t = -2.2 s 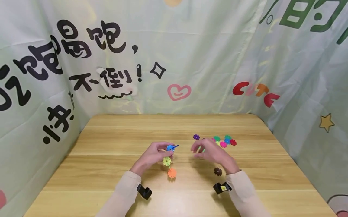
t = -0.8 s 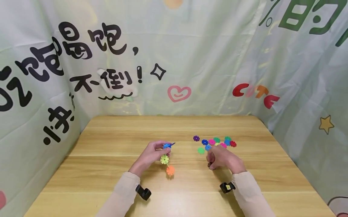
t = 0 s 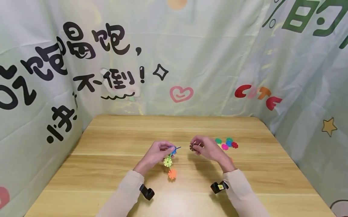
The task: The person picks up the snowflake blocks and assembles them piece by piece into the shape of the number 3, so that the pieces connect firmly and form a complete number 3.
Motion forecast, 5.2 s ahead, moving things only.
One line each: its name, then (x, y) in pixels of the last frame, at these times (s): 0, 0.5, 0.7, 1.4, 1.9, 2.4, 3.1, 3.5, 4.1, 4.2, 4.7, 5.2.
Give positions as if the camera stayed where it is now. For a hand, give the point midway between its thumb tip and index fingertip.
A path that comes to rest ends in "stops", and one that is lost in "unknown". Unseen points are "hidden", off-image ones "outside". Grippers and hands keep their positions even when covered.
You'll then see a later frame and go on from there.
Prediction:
multicolored snowflake block chain: (168, 162) (169, 162) (168, 161) (167, 161) (167, 162) (170, 166) (170, 168) (171, 168) stops
brown snowflake block: (192, 147) (186, 146) (185, 146) (183, 148) (182, 147) (177, 145) stops
light green snowflake block: (203, 151) (203, 151) (203, 151) (203, 151) (203, 151) (203, 151) (203, 151) (201, 153) (189, 144) (187, 144) (183, 144) (182, 144)
right hand: (195, 147) (187, 145) (186, 146) (185, 147) (184, 146) (195, 137) (204, 151) (203, 155) (192, 145) (190, 145) (186, 146) (186, 146)

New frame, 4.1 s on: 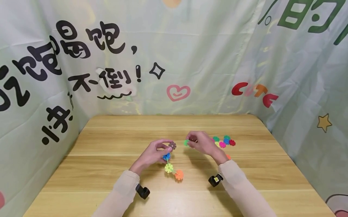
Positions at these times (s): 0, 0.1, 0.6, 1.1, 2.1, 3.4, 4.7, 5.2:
light green snowflake block: (186, 143) (185, 142) (180, 143) (179, 142) (179, 143) (177, 142) (173, 145) (173, 146)
right hand: (189, 144) (187, 144) (184, 144) (183, 145) (183, 146) (180, 144) (196, 133) (198, 138)

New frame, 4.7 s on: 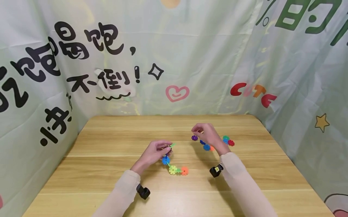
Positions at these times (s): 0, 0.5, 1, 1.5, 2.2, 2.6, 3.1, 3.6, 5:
brown snowflake block: (168, 149) (168, 150) (168, 151) (169, 153) (169, 154) hidden hidden hidden (165, 157)
purple snowflake block: (194, 138) (194, 138) (193, 141) (184, 141) (178, 144) (177, 146) (176, 146) (175, 145) (171, 145)
right hand: (195, 134) (197, 138) (194, 143) (185, 139) (178, 143) (176, 145) (176, 144) (182, 140) (202, 145)

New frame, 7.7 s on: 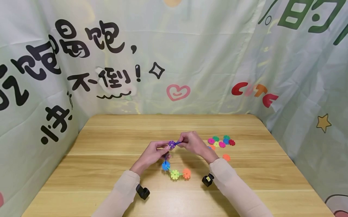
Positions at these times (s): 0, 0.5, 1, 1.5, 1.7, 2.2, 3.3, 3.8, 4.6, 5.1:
light blue snowflake block: (209, 148) (209, 148) (209, 148) (209, 148) (209, 148) (209, 148) (208, 146) (204, 144) (195, 142) (186, 142)
right hand: (181, 146) (180, 147) (180, 147) (179, 147) (181, 145) (199, 139) (208, 149) (205, 143) (195, 141) (187, 141)

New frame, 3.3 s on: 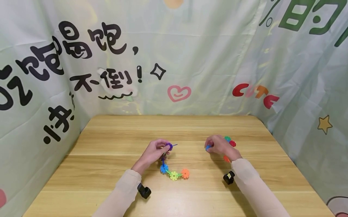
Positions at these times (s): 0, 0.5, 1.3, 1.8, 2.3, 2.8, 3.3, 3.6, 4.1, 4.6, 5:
multicolored snowflake block chain: (173, 175) (174, 176) (173, 175) (173, 176) (173, 176) (172, 175) (169, 174) (171, 174) (174, 173) (171, 171) (156, 166)
brown snowflake block: (163, 158) (163, 157) (163, 157) (163, 157) (163, 157) (164, 157) (162, 155) (162, 155) (164, 155) (161, 148) (159, 143)
light blue snowflake block: (208, 147) (205, 144) (195, 142) (187, 143) (182, 144) (180, 145) (178, 145) (178, 144) (180, 143) (179, 142) (179, 148)
right hand: (209, 150) (206, 144) (196, 142) (188, 142) (183, 143) (181, 144) (180, 144) (180, 144) (182, 142) (198, 137) (210, 145)

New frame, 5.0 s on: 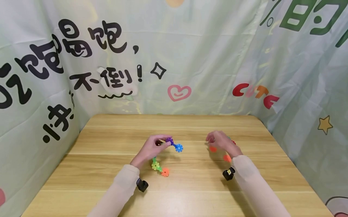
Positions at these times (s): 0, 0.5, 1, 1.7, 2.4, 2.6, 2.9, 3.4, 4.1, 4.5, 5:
multicolored snowflake block chain: (156, 166) (151, 162) (149, 161) (148, 160) (150, 161) (150, 162) (150, 163) (151, 162) (148, 163) stops
brown snowflake block: (159, 143) (161, 142) (162, 144) (164, 144) (167, 146) stops
light green snowflake block: hidden (167, 144) (168, 147) (169, 149) (173, 151) (173, 152) (172, 152) (173, 151) hidden hidden hidden
purple snowflake block: (170, 141) (173, 145) (174, 149) (175, 151) (177, 155) (178, 156) (178, 156) (178, 156) (176, 155) stops
dark blue snowflake block: (175, 145) (176, 151) (177, 156) (176, 158) (178, 161) (178, 162) (179, 163) (178, 163) (177, 161) (175, 161) (174, 161)
light blue snowflake block: (179, 148) (179, 155) (178, 161) (177, 164) (179, 167) (179, 168) (180, 169) (178, 169) (179, 167) (177, 166) (175, 167)
orange snowflake block: (213, 149) (215, 153) (216, 155) (209, 153) (186, 147) (182, 149) (182, 150) (182, 151) (179, 149) (176, 150) (175, 150)
left hand: (174, 141) (175, 147) (176, 151) (176, 153) (179, 155) (179, 157) (179, 158) (180, 156) stops
right hand: (210, 144) (212, 150) (214, 153) (210, 152) (188, 148) (185, 151) (184, 152) (184, 152) (204, 140) (221, 153) (229, 160)

